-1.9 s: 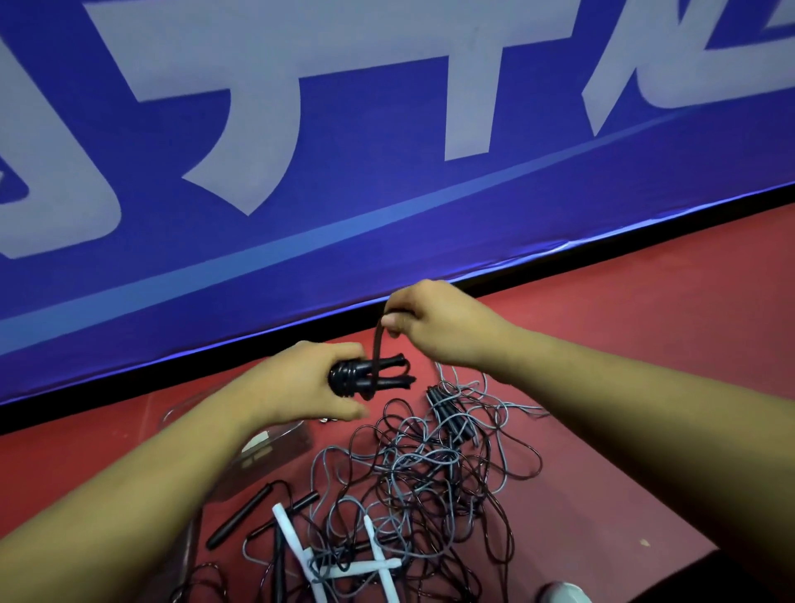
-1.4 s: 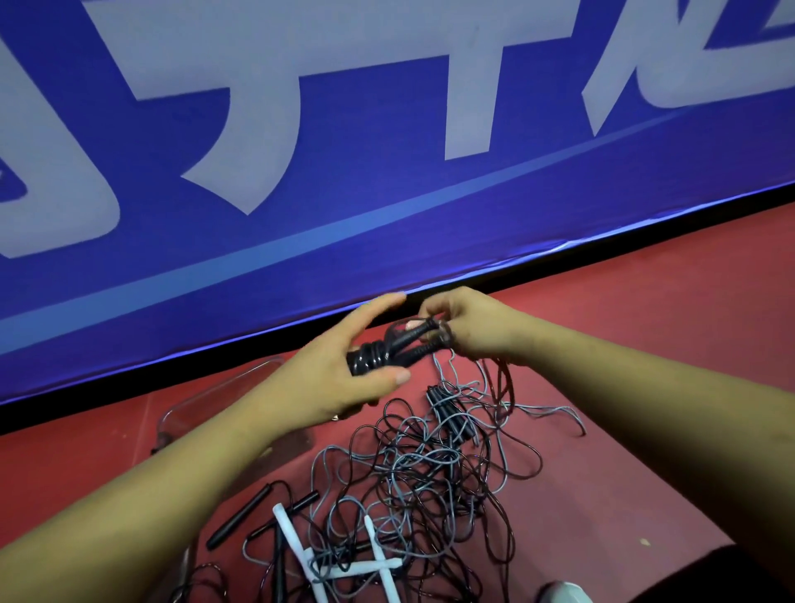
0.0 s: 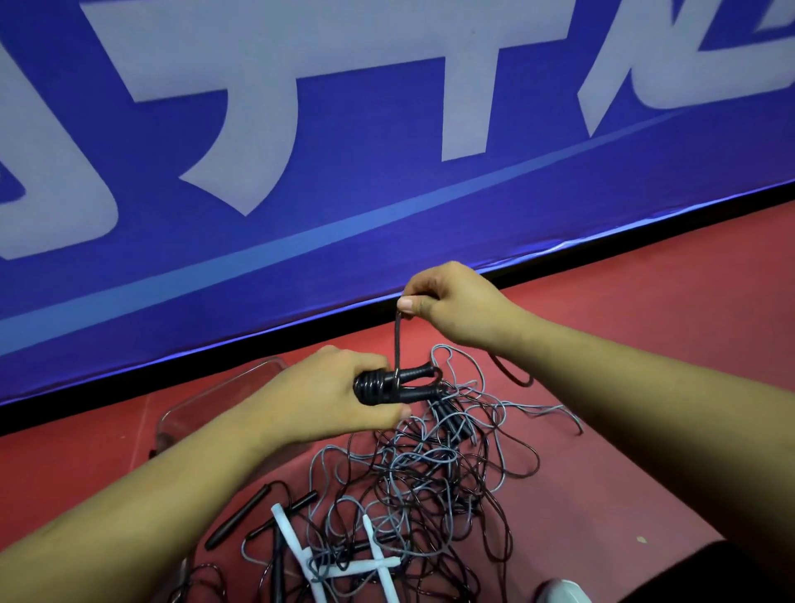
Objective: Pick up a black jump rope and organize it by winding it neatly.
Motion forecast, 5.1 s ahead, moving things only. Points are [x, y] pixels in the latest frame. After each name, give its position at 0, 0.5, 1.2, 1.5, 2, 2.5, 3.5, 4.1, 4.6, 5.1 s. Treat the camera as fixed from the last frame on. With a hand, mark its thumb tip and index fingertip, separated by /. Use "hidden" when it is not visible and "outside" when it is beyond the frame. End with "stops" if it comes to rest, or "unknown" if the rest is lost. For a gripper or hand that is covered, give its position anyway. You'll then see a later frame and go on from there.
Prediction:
black jump rope: [379, 387] [381, 359] [274, 325] [357, 389] [375, 356] [277, 305] [261, 313] [243, 316] [239, 322] [230, 315]
left hand: [412, 413]/[377, 402] [415, 379]/[424, 335] [281, 335]/[266, 313] [365, 414]/[357, 385] [411, 366]/[395, 337] [283, 266]/[284, 287] [265, 268]/[267, 282] [248, 274]/[249, 291] [246, 285]/[243, 297] [261, 309]/[243, 303]
right hand: [398, 299]/[404, 314] [417, 357]/[416, 367] [355, 371]/[365, 387] [392, 308]/[393, 332] [419, 339]/[418, 351] [377, 324]/[379, 345] [392, 302]/[393, 307] [390, 276]/[381, 281] [377, 305]/[360, 305] [391, 299]/[378, 322]

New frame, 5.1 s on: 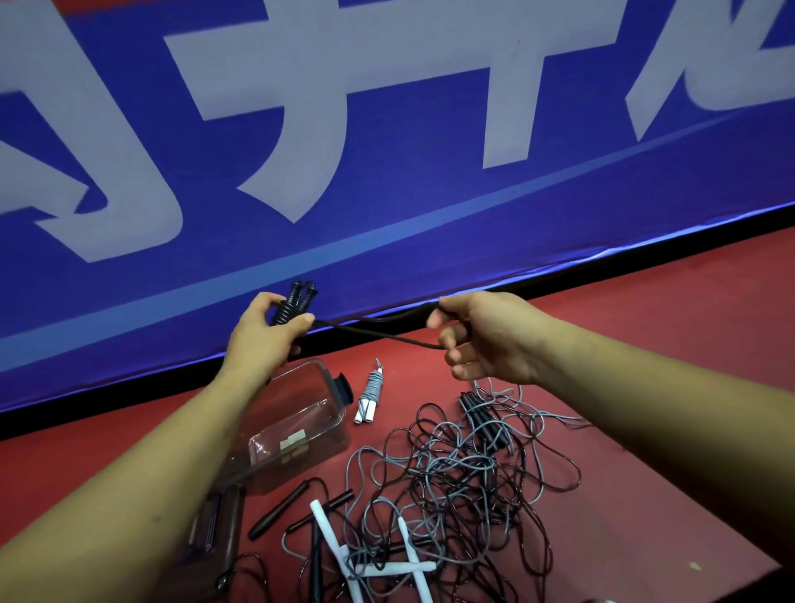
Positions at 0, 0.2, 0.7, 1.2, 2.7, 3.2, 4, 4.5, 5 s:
black jump rope: [287, 316] [287, 309] [299, 328] [383, 404] [414, 371] [397, 359] [381, 350] [383, 350] [387, 358]
left hand: [313, 311]/[297, 305] [313, 309]/[297, 302] [319, 334]/[302, 318] [407, 431]/[394, 391] [461, 394]/[422, 382] [430, 327]/[438, 309] [395, 295]/[415, 299] [398, 292]/[416, 292] [403, 309]/[418, 314]
right hand: [438, 305]/[426, 326] [438, 331]/[424, 340] [392, 349]/[417, 378] [406, 304]/[417, 330] [416, 331]/[430, 332] [429, 327]/[446, 328] [434, 303]/[404, 305] [436, 274]/[415, 283] [421, 304]/[429, 305]

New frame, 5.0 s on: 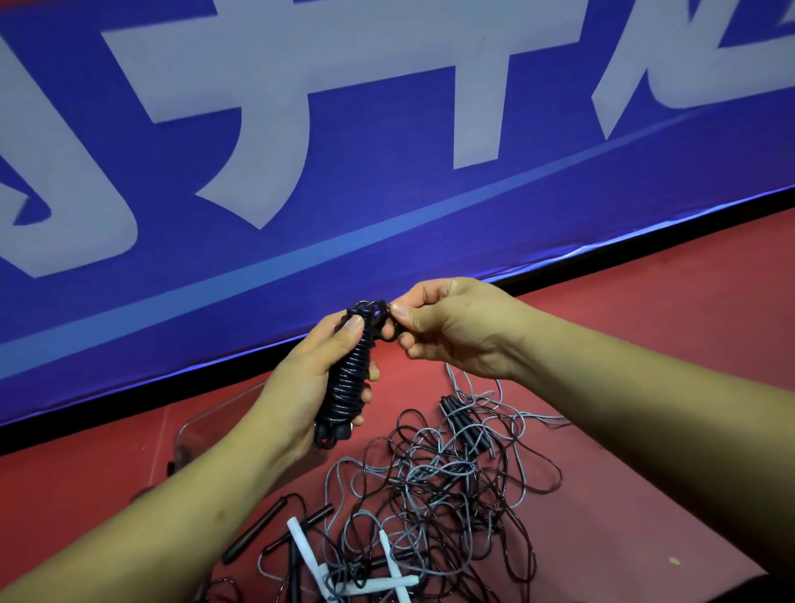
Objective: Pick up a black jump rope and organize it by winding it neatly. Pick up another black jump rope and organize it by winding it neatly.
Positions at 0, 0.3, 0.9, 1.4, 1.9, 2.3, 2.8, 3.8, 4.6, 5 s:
black jump rope: [349, 372] [354, 374] [357, 379] [362, 376] [355, 370] [371, 392] [366, 382] [352, 407] stops
black jump rope: hidden hidden hidden hidden hidden hidden hidden [392, 457] [370, 340] [404, 321]
left hand: [365, 319]/[382, 323] [376, 326]/[391, 324] [387, 327]/[402, 329] [389, 319]/[399, 316] [390, 350]/[389, 342] [401, 370]/[392, 349] [360, 411]/[360, 373] [381, 454]/[374, 456] [339, 233]/[341, 241] [304, 236]/[396, 276]
right hand: [385, 313]/[392, 314] [388, 319]/[381, 320] [393, 319]/[395, 328] [390, 296]/[395, 315] [386, 332]/[394, 347] [397, 305]/[401, 321] [370, 355]/[376, 352] [387, 445]/[385, 451] [376, 357]/[357, 339] [374, 250]/[384, 268]

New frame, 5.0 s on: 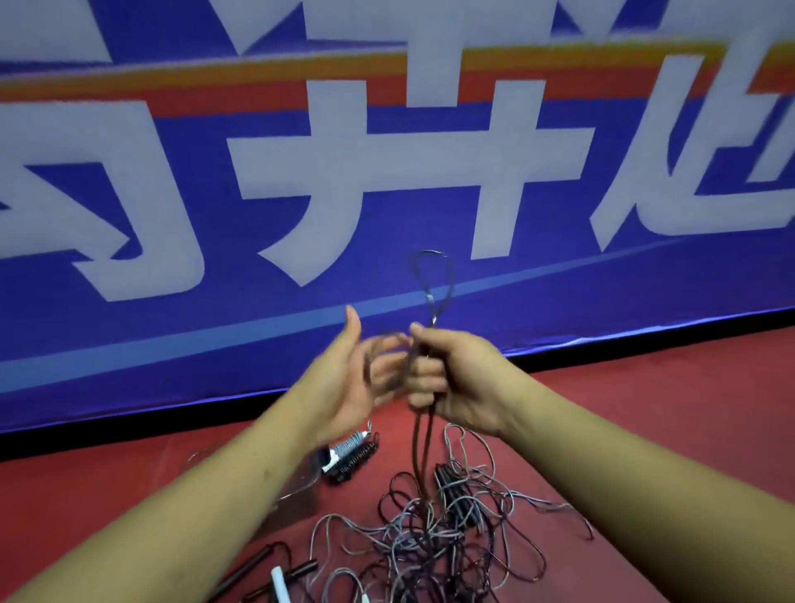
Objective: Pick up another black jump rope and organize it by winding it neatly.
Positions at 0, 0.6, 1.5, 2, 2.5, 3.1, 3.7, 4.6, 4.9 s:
black jump rope: [425, 385] [394, 429] [391, 405] [390, 421] [353, 459] [363, 421] [354, 422] [309, 390] [393, 450]
left hand: [361, 311]/[420, 348] [402, 412]/[396, 420] [378, 399]/[363, 411] [351, 462]/[341, 480] [381, 413]/[363, 423] [322, 437]/[305, 455] [339, 346]/[335, 364] [305, 340]/[326, 359] [403, 407]/[421, 431]
right hand: [409, 328]/[417, 344] [491, 371]/[484, 412] [463, 406]/[462, 377] [441, 342]/[443, 362] [376, 401]/[410, 322] [451, 354]/[454, 376] [351, 423]/[346, 444] [400, 374]/[401, 386] [437, 364]/[440, 363]

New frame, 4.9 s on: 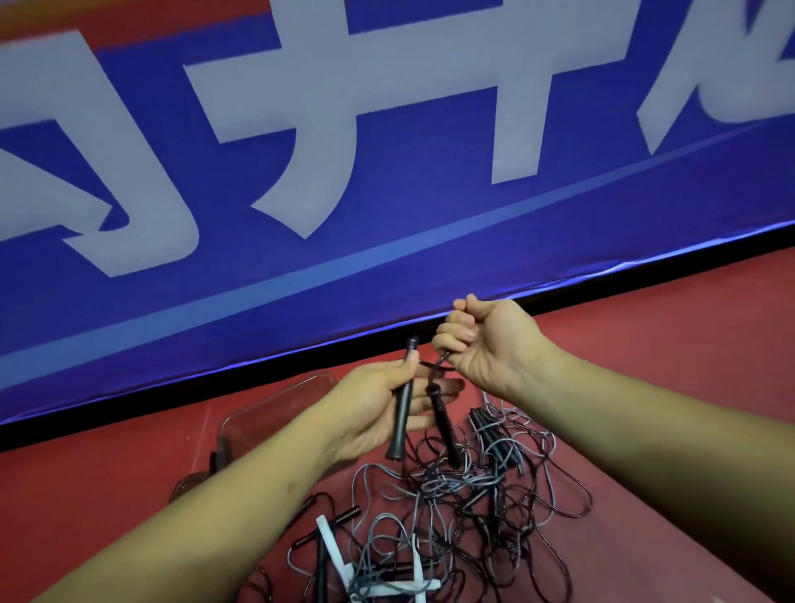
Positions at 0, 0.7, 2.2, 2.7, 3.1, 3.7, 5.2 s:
black jump rope: [416, 404] [390, 404] [401, 384] [404, 374] [348, 308] [330, 308] [316, 328]
left hand: [423, 357]/[446, 381] [429, 369]/[432, 378] [427, 397]/[436, 394] [417, 396]/[438, 394] [362, 299]/[368, 310] [329, 292]/[363, 287] [324, 301]/[336, 303]
right hand: [459, 305]/[462, 304] [436, 340]/[442, 361] [439, 336]/[425, 349] [444, 320]/[435, 342] [438, 319]/[435, 336] [368, 364]/[371, 405] [385, 400]/[389, 414]

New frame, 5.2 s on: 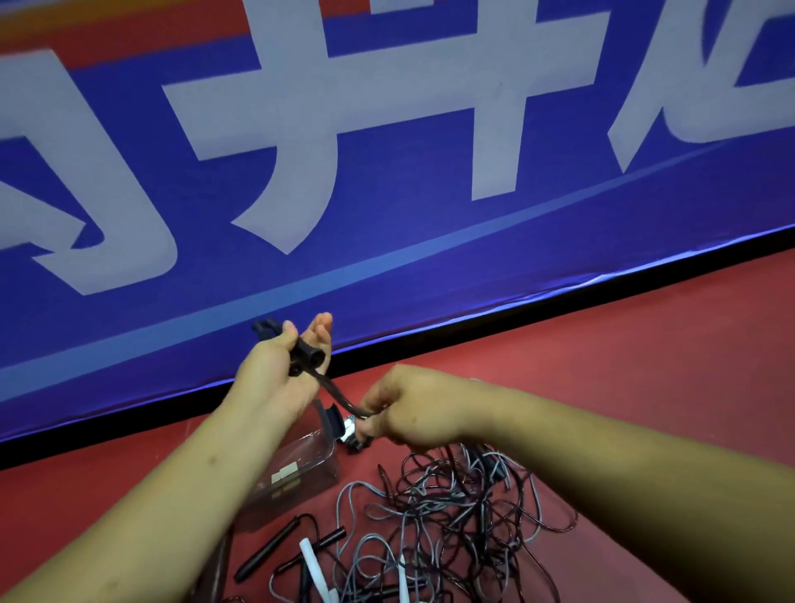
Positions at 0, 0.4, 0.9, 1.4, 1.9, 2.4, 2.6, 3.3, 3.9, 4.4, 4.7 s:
black jump rope: [293, 348] [273, 337] [357, 374] [389, 408] [377, 326] [328, 366] [352, 406] [372, 359] [351, 351] [348, 376] [352, 399]
left hand: [302, 321]/[314, 322] [292, 307]/[285, 327] [379, 392]/[371, 388] [408, 431]/[394, 436] [389, 347]/[382, 350] [332, 378]/[306, 375] [348, 417]/[333, 402] [384, 393]/[357, 402] [368, 356]/[361, 353] [362, 396]/[341, 382] [367, 424]/[356, 396]
right hand: [363, 421]/[368, 436] [340, 421]/[352, 440] [409, 369]/[436, 369] [421, 348]/[427, 343] [401, 363]/[388, 382] [364, 436]/[366, 442] [365, 416]/[368, 428] [384, 381]/[400, 384] [384, 382]/[370, 385] [380, 407]/[383, 414] [381, 402]/[385, 406]

